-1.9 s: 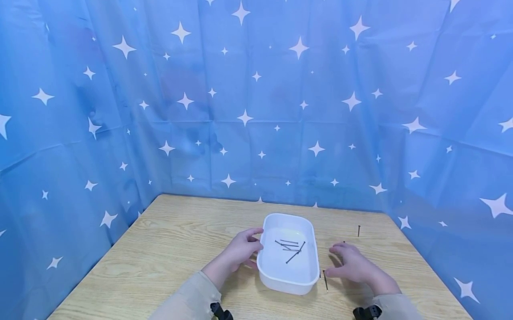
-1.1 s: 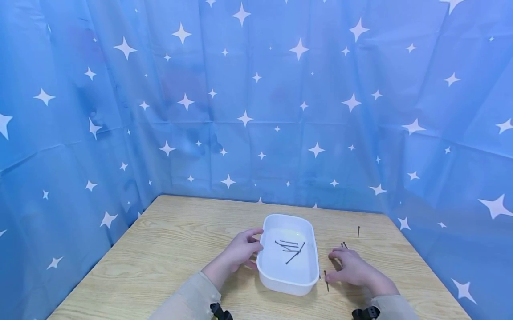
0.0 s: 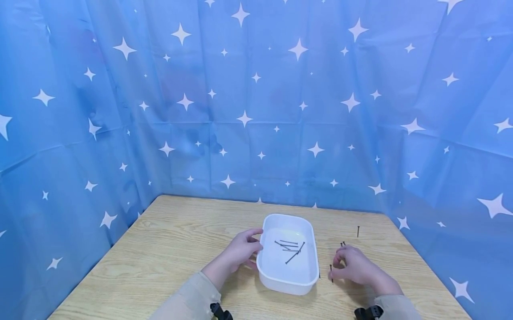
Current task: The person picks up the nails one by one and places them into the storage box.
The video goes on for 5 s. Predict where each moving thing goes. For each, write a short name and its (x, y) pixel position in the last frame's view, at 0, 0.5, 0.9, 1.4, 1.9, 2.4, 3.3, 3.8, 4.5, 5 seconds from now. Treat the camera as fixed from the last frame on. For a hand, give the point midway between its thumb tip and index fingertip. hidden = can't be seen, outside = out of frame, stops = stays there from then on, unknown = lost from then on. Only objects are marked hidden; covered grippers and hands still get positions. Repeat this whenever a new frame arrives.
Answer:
dark metal nail: (332, 274) (332, 267) (331, 269) (331, 269) (332, 267) (335, 263) (341, 255) (340, 251) (332, 241) (323, 232)
right hand: (339, 272) (340, 273) (344, 273) (345, 273) (345, 272) (347, 266) (352, 259) (352, 256) (344, 244) (335, 234)

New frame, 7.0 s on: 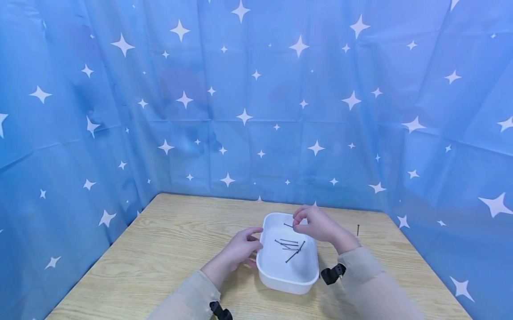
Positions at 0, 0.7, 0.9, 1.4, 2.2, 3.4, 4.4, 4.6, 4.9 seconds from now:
dark metal nail: (289, 226) (284, 232) (283, 233) (282, 256) stops
right hand: (300, 229) (294, 235) (294, 236) (295, 233) (309, 216) (341, 218) (341, 240) (339, 244) (338, 248)

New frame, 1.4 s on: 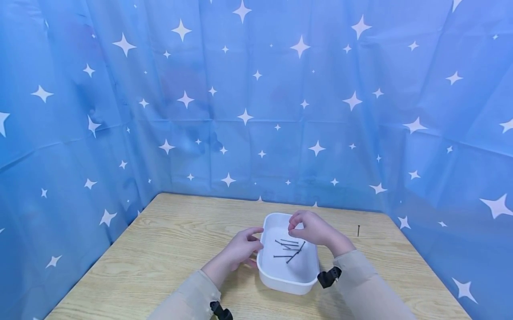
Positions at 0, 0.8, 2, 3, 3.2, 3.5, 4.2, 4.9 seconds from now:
right hand: (295, 233) (310, 216) (342, 218) (342, 241) (340, 245) (338, 249) (333, 254) (331, 262)

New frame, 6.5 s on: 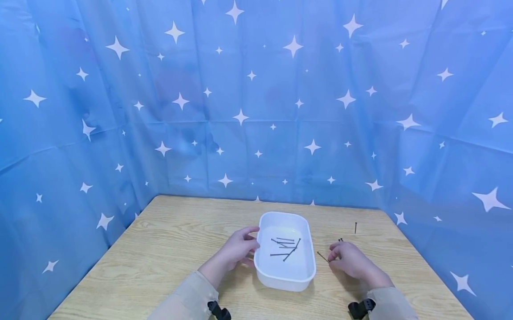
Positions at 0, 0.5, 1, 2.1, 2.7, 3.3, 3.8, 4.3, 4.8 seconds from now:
dark metal nail: (323, 257) (321, 259) (322, 259) (329, 241) (330, 237) (326, 235) (321, 228) (312, 225) (302, 224)
right hand: (337, 264) (338, 264) (339, 264) (345, 245) (346, 242) (342, 239) (335, 232) (326, 228) (316, 227)

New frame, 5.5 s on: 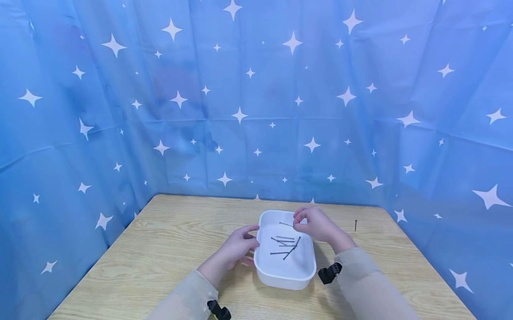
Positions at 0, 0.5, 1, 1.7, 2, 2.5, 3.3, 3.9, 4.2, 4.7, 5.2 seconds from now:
dark metal nail: (287, 225) (284, 224) (284, 226) (282, 246) stops
right hand: (301, 227) (299, 227) (298, 228) (298, 223) (301, 214) (315, 208) (336, 208) (350, 213) (353, 215) (356, 222) (357, 229)

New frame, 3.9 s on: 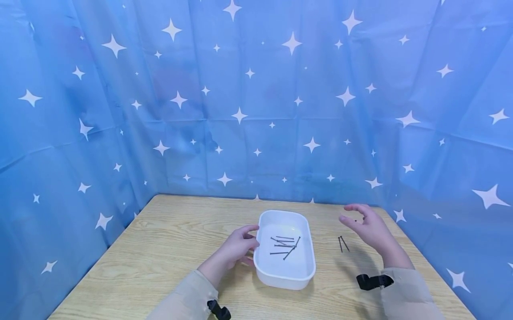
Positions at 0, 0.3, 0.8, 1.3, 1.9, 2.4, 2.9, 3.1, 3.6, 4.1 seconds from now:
right hand: (349, 212) (353, 215) (355, 222) (356, 229) (356, 238) (354, 243) (356, 244) stops

